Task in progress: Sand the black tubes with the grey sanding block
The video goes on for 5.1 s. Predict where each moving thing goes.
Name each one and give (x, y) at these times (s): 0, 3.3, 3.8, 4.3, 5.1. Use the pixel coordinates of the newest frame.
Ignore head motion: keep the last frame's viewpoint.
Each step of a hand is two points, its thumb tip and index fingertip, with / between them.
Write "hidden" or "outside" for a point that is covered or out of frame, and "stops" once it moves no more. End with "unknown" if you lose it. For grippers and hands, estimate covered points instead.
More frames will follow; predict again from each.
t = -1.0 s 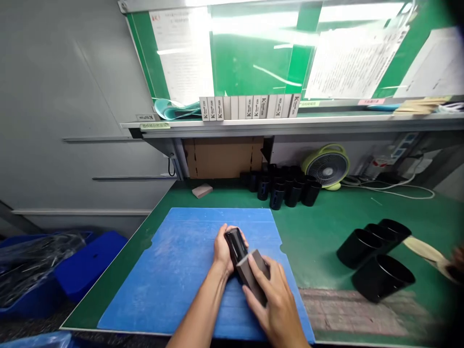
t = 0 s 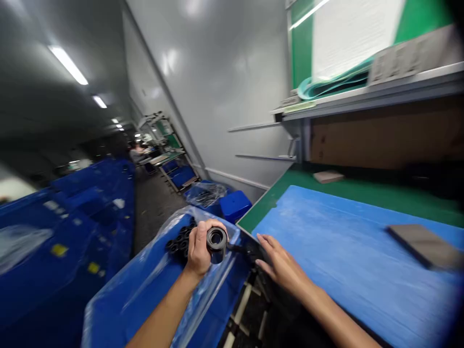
black tube: (216, 243) hidden (169, 245) stops
right hand: (260, 259)/(255, 237) (207, 275)/(212, 277) (222, 243)/(222, 235) (227, 244)/(224, 236) (265, 312)/(260, 284)

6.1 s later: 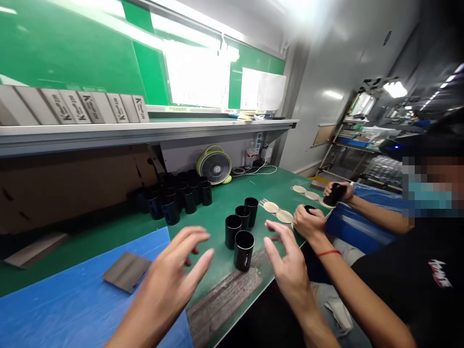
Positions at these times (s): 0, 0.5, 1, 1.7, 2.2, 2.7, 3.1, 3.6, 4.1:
grey sanding block: (127, 272) (127, 272) (127, 272) (127, 272) (117, 266) (157, 244) (171, 269) (182, 270) (151, 267)
black tube: (244, 250) (239, 256) outside outside stops
black tube: (233, 231) (229, 224) outside outside stops
black tube: (242, 217) (246, 220) (172, 236) outside outside outside (125, 320) (137, 292) (126, 283)
black tube: (251, 211) (253, 205) (186, 216) (42, 283) (56, 276) stops
left hand: (212, 255)/(213, 243) (221, 243)/(228, 245) outside outside outside outside (121, 283)/(127, 287) (121, 257)/(140, 258) (120, 262)/(139, 260)
right hand: (266, 242)/(265, 226) (240, 213)/(247, 222) (162, 243)/(173, 229) outside/(3, 294) (60, 297)/(74, 283) (142, 265)/(143, 245) (175, 274)/(159, 268) (179, 278)/(177, 253) (118, 331)/(121, 287)

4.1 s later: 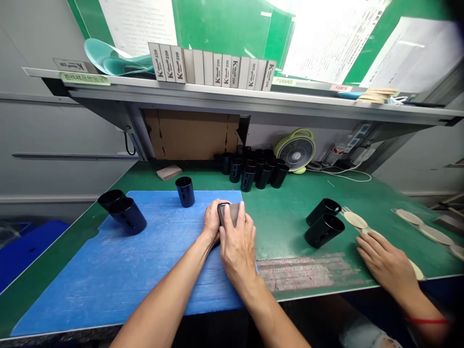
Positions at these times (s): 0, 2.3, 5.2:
grey sanding block: (232, 215) (222, 175) (229, 224)
right hand: (224, 243)/(230, 217) (229, 183)/(231, 171) (225, 245)/(217, 221)

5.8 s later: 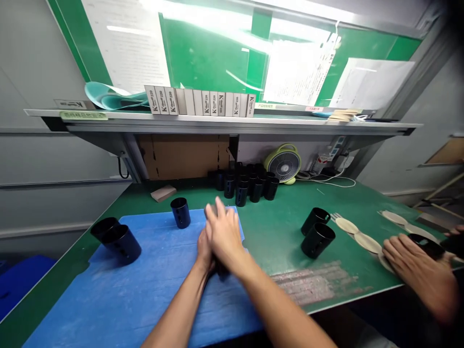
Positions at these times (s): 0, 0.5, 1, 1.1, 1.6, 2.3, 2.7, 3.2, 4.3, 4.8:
grey sanding block: (215, 212) (269, 244) (232, 244) (239, 267) (237, 275) (235, 262) (249, 209) (239, 249) (273, 261) (248, 249)
black tube: (220, 263) (228, 256) (220, 247) (227, 248) (223, 251) (224, 245) (230, 262) (226, 261) (232, 262) hidden
left hand: (214, 221)/(220, 226) (221, 222)/(232, 232) (222, 225)/(229, 235) (222, 225)/(228, 236) (220, 226)/(228, 235) (220, 227)/(227, 234) (224, 226)/(238, 241) (224, 230)/(232, 237) (227, 229)/(240, 244) unknown
right hand: (218, 226)/(213, 209) (274, 245)/(274, 228) (228, 261)/(227, 236) (233, 270)/(232, 245) (232, 272)/(227, 247) (228, 262)/(226, 239) (248, 212)/(250, 193) (233, 253)/(234, 227) (269, 262)/(279, 239) (246, 261)/(245, 233)

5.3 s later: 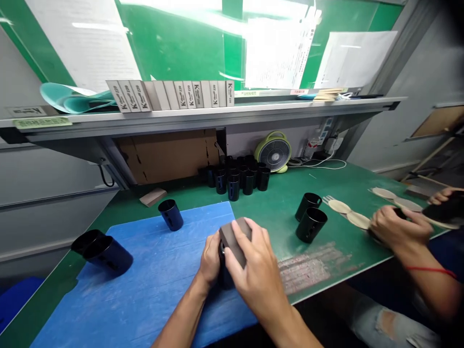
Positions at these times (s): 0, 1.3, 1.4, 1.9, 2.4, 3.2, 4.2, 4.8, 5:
grey sanding block: (236, 240) (224, 262) (237, 280) (266, 279) (242, 269) (263, 285) (218, 270) (229, 206) (228, 215)
right hand: (238, 265)/(237, 234) (224, 265)/(222, 234) (236, 277)/(235, 243) (279, 269)/(253, 263) (251, 266)/(228, 253) (263, 298)/(262, 256) (211, 269)/(208, 241) (224, 207)/(227, 190) (227, 220)/(231, 201)

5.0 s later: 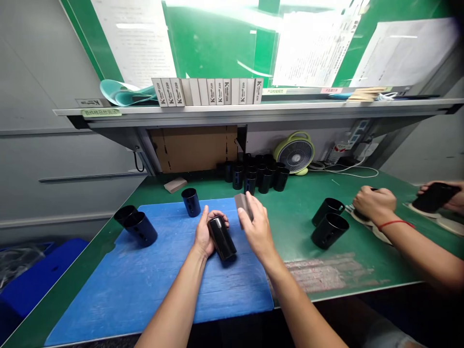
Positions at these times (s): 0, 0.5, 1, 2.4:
grey sanding block: (244, 206) (240, 256) (221, 227) (257, 194)
black tube: (222, 239) (224, 244) (212, 228) (225, 241)
right hand: (243, 210)/(248, 193) (229, 253)/(230, 227) (221, 252)/(214, 228) (258, 189)/(261, 177)

